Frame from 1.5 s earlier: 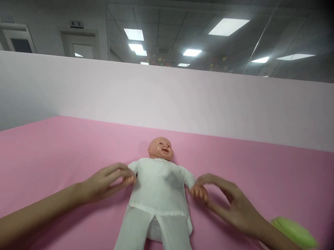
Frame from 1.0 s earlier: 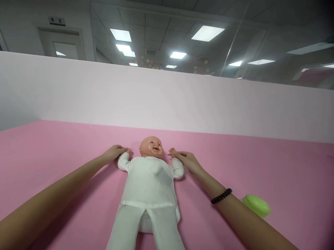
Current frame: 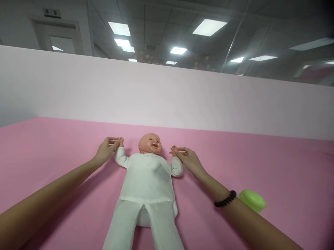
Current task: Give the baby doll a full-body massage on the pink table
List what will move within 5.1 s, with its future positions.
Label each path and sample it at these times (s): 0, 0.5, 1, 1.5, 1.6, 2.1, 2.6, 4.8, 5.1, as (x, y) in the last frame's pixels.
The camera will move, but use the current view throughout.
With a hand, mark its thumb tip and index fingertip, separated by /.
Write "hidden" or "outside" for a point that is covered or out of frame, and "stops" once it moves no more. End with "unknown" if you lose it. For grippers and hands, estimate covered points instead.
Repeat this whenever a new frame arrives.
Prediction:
baby doll in white onesie: (148, 186) (148, 185) (149, 184) (148, 185) (148, 186) (148, 186) (148, 186) (147, 196) (149, 200)
left hand: (121, 141)/(117, 141) (122, 146)/(122, 141) (113, 173)/(119, 171) (127, 146)/(125, 150) (126, 144)/(124, 144) (104, 195)/(120, 197) (122, 143)/(118, 141) outside outside
right hand: (174, 149)/(175, 151) (181, 157)/(181, 150) (194, 189)/(187, 182) (173, 151)/(173, 153) (175, 149)/(176, 149) (193, 204)/(189, 211) (183, 150)/(184, 146) (192, 170)/(193, 161) (186, 166)/(195, 156)

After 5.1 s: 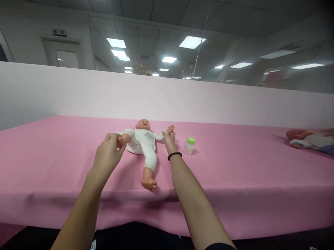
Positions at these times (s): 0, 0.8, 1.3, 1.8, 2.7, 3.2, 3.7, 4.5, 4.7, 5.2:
left hand: (126, 144)/(124, 142) (113, 169)/(106, 170) (135, 140)/(132, 140) (114, 164)/(109, 162) (114, 159)/(108, 161) (132, 141)/(128, 142) (119, 153)/(115, 151) (113, 171)/(107, 170) (119, 155)/(114, 155) (129, 145)/(124, 146)

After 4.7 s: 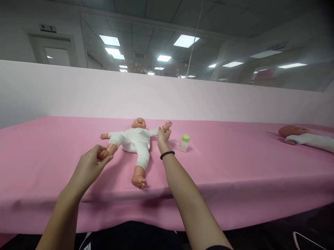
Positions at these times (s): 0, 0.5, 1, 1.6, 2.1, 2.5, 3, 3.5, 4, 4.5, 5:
left hand: (113, 156)/(108, 155) (124, 145)/(119, 146) (117, 145)/(114, 144) unknown
right hand: (160, 129)/(165, 127) (152, 127)/(155, 123) (156, 126)/(159, 122) unknown

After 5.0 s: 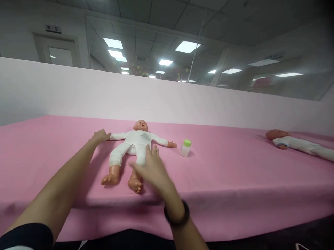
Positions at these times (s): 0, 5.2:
right hand: (131, 162)/(145, 146) (155, 182)/(147, 173)

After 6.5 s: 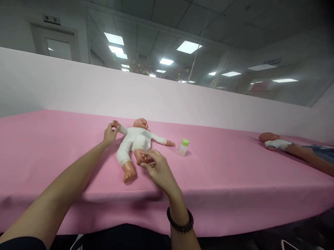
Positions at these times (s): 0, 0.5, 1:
left hand: (119, 127)/(118, 126) (131, 137)/(133, 133) (112, 125)/(110, 126)
right hand: (144, 163)/(138, 155) (137, 153)/(133, 145) (154, 178)/(149, 169)

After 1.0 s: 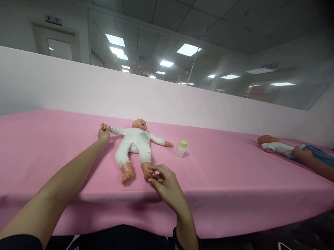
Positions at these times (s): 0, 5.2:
baby doll in white onesie: (136, 141) (141, 146)
right hand: (151, 179)/(147, 169) (136, 127)/(147, 122)

